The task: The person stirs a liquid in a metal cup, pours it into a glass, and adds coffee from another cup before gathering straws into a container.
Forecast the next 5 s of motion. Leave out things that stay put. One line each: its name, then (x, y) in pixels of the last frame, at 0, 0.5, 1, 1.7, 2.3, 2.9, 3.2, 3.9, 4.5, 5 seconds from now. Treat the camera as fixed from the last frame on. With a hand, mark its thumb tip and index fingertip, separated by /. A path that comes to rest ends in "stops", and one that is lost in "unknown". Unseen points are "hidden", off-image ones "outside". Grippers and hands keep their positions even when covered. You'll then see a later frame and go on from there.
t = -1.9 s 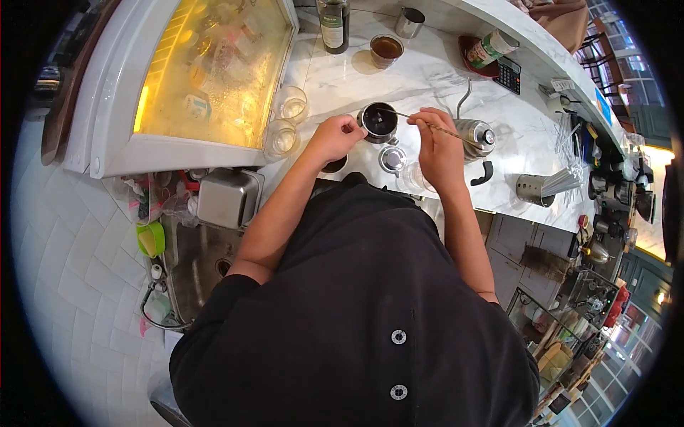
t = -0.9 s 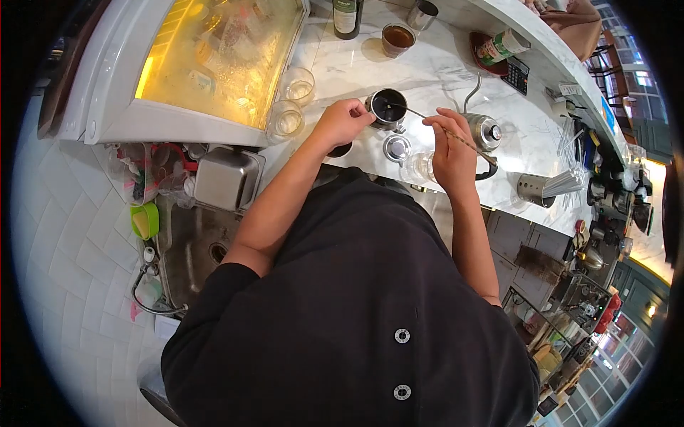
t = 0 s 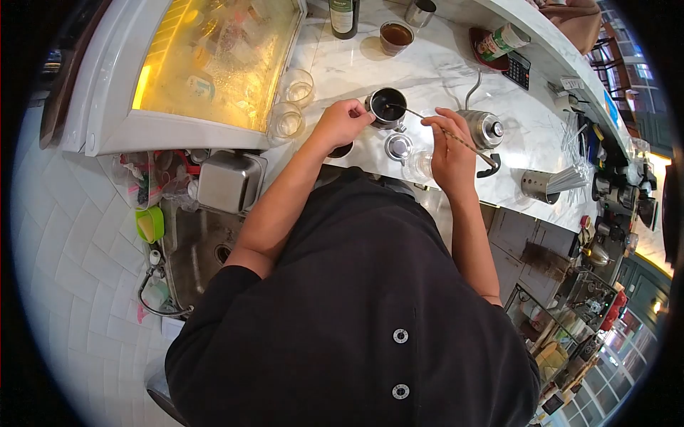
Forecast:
left hand: (372, 119)/(364, 121) (373, 118)/(364, 121) (371, 119)/(364, 121) (373, 118)/(366, 121) (374, 119)/(366, 121) (374, 116)/(365, 117) (373, 117)/(364, 117) (372, 115)/(364, 113) (372, 114)/(366, 108) (373, 113)/(367, 107)

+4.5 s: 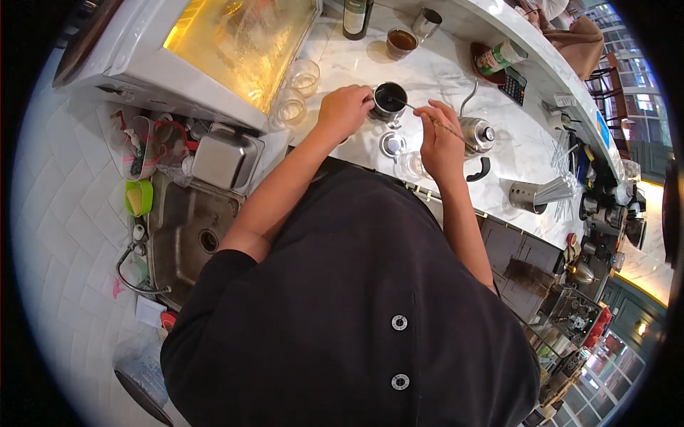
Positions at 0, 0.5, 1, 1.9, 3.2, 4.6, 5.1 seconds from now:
long twisted metal bar spoon: (433, 120) (436, 113) (441, 106) (449, 110) (449, 108) (452, 111) (455, 109)
left hand: (372, 106)/(367, 100) (373, 105)/(368, 100) (372, 103)/(366, 98) (376, 112)/(371, 108) (386, 118)/(391, 128) (384, 120)/(381, 135) (383, 119)/(379, 134)
right hand: (424, 116)/(421, 113) (423, 110)/(418, 107) (432, 103)/(427, 99) (437, 106)/(432, 104) (443, 106)/(435, 102) (441, 108)/(435, 106) (447, 107)/(440, 106)

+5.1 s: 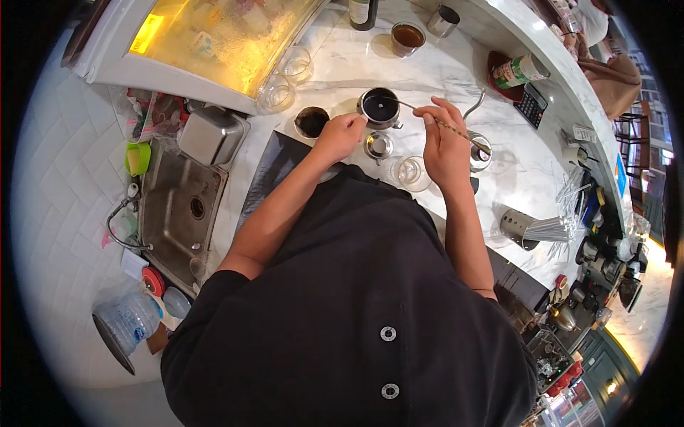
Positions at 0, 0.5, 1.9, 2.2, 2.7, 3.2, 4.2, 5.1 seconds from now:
long twisted metal bar spoon: (436, 120) (438, 124) (478, 190) (454, 181) (454, 175) stops
round steel coffee filter lid: (378, 145) (378, 145) (378, 145) (378, 145) (378, 145) (378, 145) (369, 156) (365, 173)
left hand: (365, 118)/(360, 132) (365, 119)/(359, 134) (353, 151)/(351, 144) (361, 157)/(359, 152) (357, 157)/(358, 154) (347, 163)/(349, 159) (320, 168)/(324, 164) (320, 179)/(325, 173)
right hand: (425, 116)/(419, 114) (428, 120)/(421, 119) (489, 188)/(475, 180) (454, 176)/(447, 176) (449, 170)/(443, 169) (439, 198)/(446, 191) (363, 170)/(382, 163) (371, 187)/(365, 189)

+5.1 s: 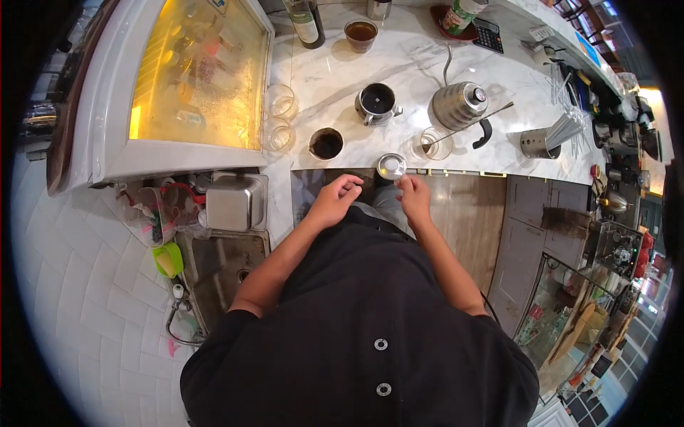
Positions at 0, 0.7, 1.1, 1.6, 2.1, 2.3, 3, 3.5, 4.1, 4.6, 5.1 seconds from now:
round steel coffee filter lid: (391, 167) (376, 98) stops
small steel milk pitcher: (378, 7) (378, 7) (378, 7) outside (378, 5) (382, 7) (299, 6) hidden (31, 181) (36, 177) (36, 170)
left hand: (358, 190)/(359, 184) (367, 128)/(359, 122) (354, 131)/(346, 125) (342, 81)/(335, 76) (348, 76)/(342, 73) (349, 71)/(343, 69) (281, 112)/(266, 101) (103, 220)/(78, 220) (54, 205)/(52, 208) (68, 223)/(69, 222) (75, 231)/(76, 228)
right hand: (403, 176)/(398, 181) (392, 110)/(388, 119) (413, 106)/(412, 112) (375, 6)/(393, 2) (367, 10)/outside (372, 13)/outside (295, 26)/outside unknown

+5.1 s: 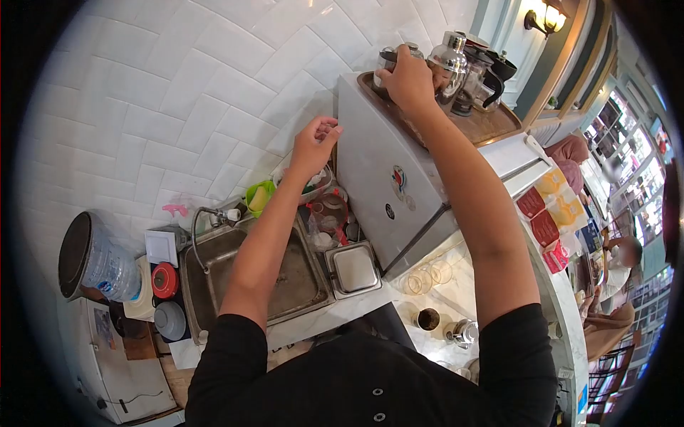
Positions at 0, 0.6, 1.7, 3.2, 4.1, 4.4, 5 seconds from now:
paper-wrapped straw: hidden hidden hidden hidden (536, 425) outside outside
left hand: (341, 129)/(335, 124) (358, 182)/(355, 172) (439, 392)/(440, 384) outside outside outside outside
right hand: (380, 71)/(398, 60) (453, 134)/(468, 119) (470, 402)/(468, 400) outside outside outside outside

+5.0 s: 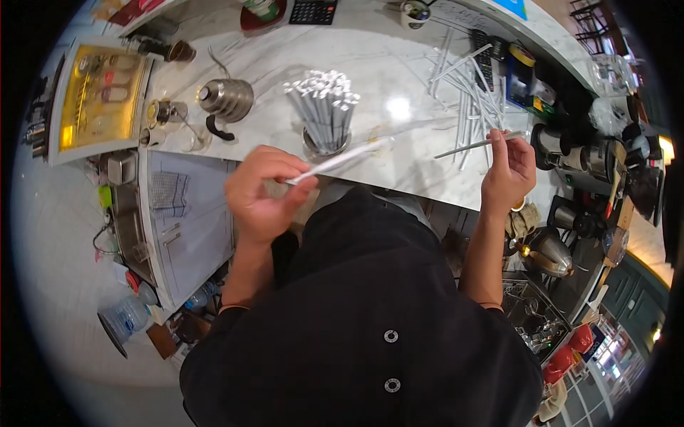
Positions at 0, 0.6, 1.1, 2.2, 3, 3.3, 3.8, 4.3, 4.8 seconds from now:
paper-wrapped straw: (340, 160) (293, 125) hidden hidden hidden hidden hidden hidden hidden
paper-wrapped straw: (476, 145) (325, 135) hidden hidden hidden hidden hidden hidden hidden
paper-wrapped straw: (461, 63) (461, 63) (461, 63) (462, 69) (288, 158) (280, 137) (303, 130) hidden hidden
paper-wrapped straw: hidden hidden hidden (482, 129) (397, 157) (343, 154) (325, 135) hidden hidden
left hand: (318, 181)/(298, 174) (293, 117)/(284, 110) (295, 118)/(279, 104) (438, 89)/(431, 87) (260, 168)/(251, 163) (263, 135)/(254, 131) (299, 121)/(292, 115) (305, 130)/(280, 103) (427, 139)/(426, 121)
right hand: (495, 134)/(504, 134) (331, 126)/(341, 124) (342, 135)/(358, 127) (481, 151)/(483, 150) (446, 164)/(477, 155) (385, 157)/(404, 144) (340, 129)/(340, 114) (343, 137)/(347, 117) (458, 145)/(465, 144)

